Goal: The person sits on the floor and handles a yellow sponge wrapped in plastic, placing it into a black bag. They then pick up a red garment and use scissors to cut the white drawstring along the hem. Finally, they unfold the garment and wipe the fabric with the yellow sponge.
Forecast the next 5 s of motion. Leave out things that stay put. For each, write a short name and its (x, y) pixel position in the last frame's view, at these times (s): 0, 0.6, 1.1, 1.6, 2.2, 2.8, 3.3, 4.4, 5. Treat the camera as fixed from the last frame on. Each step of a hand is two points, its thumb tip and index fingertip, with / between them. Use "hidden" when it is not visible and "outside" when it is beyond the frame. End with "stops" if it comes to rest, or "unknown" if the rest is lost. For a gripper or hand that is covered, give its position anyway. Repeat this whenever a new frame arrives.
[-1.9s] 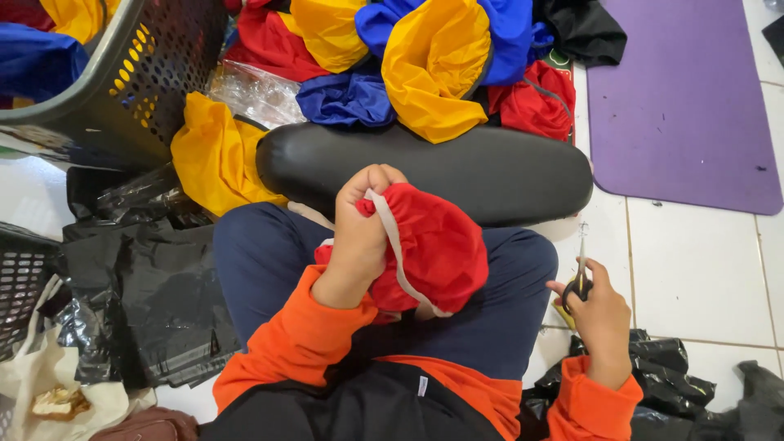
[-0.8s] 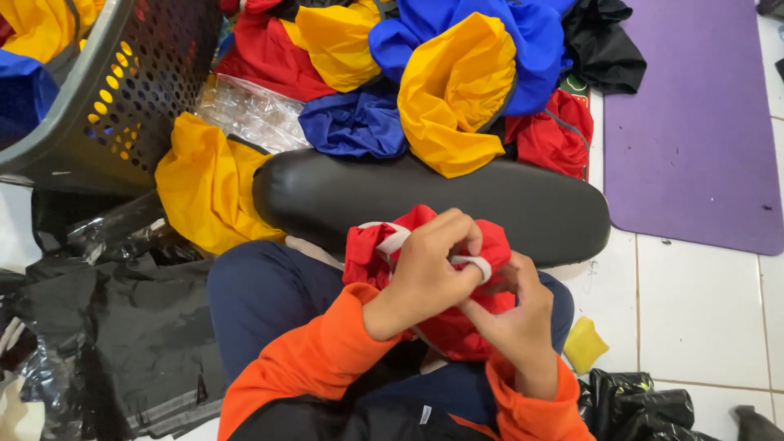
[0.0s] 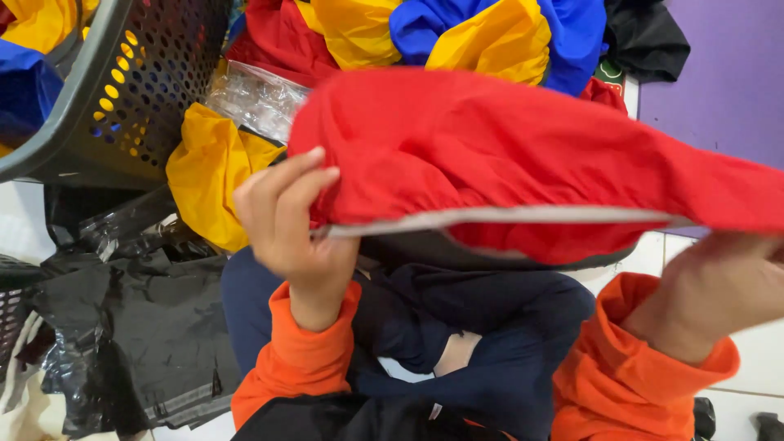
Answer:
red fabric cover with white elastic hem: (502, 159) (455, 154) (475, 156) (480, 159) (485, 167) (452, 169) (431, 171) (426, 173) (418, 178)
left hand: (371, 250)/(382, 219) (362, 220)/(348, 191) (383, 189)/(380, 180) (426, 130)/(431, 118) (401, 116)/(399, 98) (292, 116)/(314, 122) (251, 111)/(252, 126) (334, 153)/(327, 124) (436, 220)/(452, 178)
right hand: (642, 224)/(664, 212) (533, 252)/(548, 237) (416, 230)/(413, 203) (412, 234)/(413, 218) (418, 227)/(415, 213) (402, 234)/(407, 223) (395, 239)/(397, 217) (408, 246)/(403, 234) (538, 141)/(550, 126)

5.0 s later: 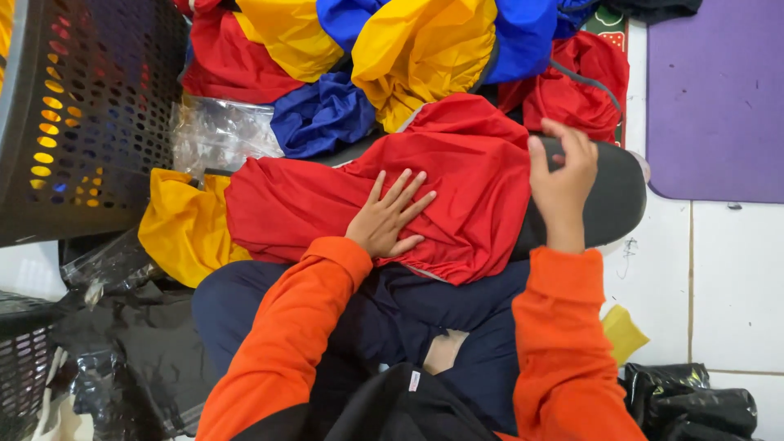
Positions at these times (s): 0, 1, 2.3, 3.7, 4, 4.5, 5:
red fabric cover with white elastic hem: (398, 196) (436, 210) (433, 212) (425, 201) (424, 207) (429, 200) (415, 205)
yellow sponge: (622, 333) (622, 333) hidden (627, 326) (632, 345) (598, 275) (534, 198)
left hand: (422, 238)/(435, 192) (425, 240)/(433, 194) (432, 263)/(436, 201) (464, 245)/(468, 204) (460, 263)/(453, 214) (450, 268)/(437, 215) (434, 273)/(410, 205)
right hand: (523, 145)/(536, 127) (656, 192)/(632, 193) (633, 230)/(633, 227) (592, 333)/(619, 318) (603, 342)/(665, 336) (606, 276)/(647, 252) (539, 212)/(545, 197)

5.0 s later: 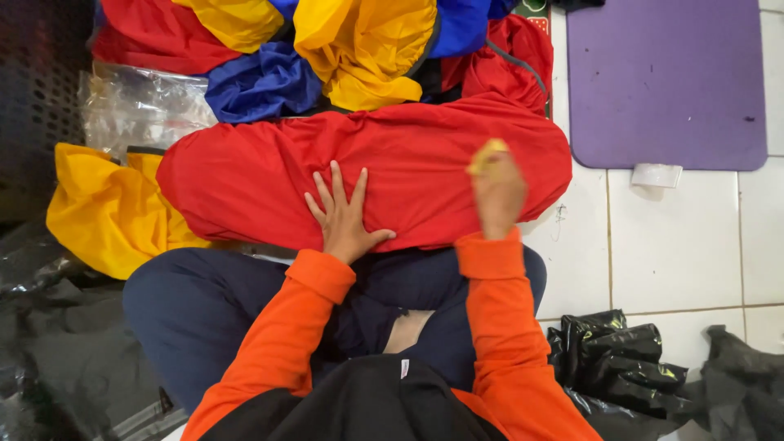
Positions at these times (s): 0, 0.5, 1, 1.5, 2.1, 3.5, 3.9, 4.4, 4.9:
red fabric cover with white elastic hem: (368, 172) (362, 172) (356, 173) (363, 170) (354, 173) (350, 171) (344, 171) (357, 170) (362, 174)
yellow sponge: (489, 157) (437, 179) (410, 168) (505, 111) (563, 117) (387, 157) (303, 148) (201, 159) (235, 125)
left hand: (390, 239)/(363, 171) (395, 207)/(376, 186) (396, 206)/(389, 205) (395, 197)/(391, 180) (396, 198)/(391, 166) (248, 169)/(211, 125) (272, 169)/(253, 144) (242, 152)/(215, 137) (235, 149)/(227, 148)
right hand: (482, 176)/(488, 161) (433, 202)/(440, 175) (403, 189)/(413, 165) (485, 143)/(505, 126) (545, 143)/(569, 131) (424, 167)/(442, 145) (361, 166)/(363, 140) (265, 182)/(262, 158) (310, 139)/(319, 114)

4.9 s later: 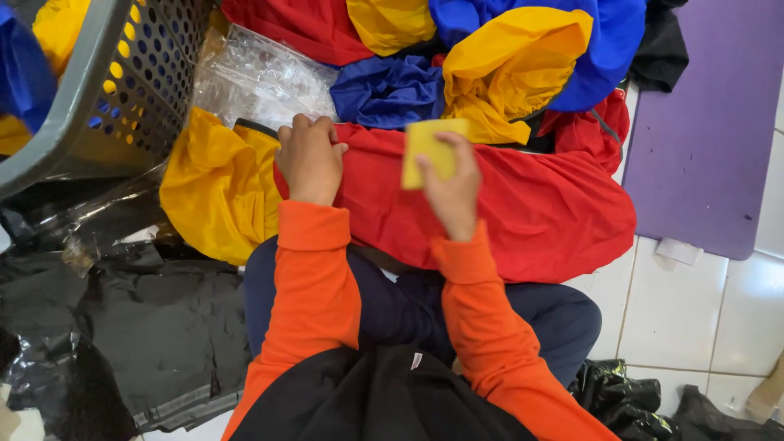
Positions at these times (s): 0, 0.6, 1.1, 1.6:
red fabric cover with white elastic hem: (472, 206) (451, 197) (450, 198) (459, 199)
yellow sponge: (434, 153) (499, 146) (543, 217) (426, 240)
left hand: (340, 145)/(334, 143) (328, 124)/(323, 122) (359, 150)/(341, 124) (396, 188)/(394, 187)
right hand: (426, 157)/(445, 137) (478, 152)/(497, 135) (523, 216)/(542, 201) (422, 248)/(432, 228)

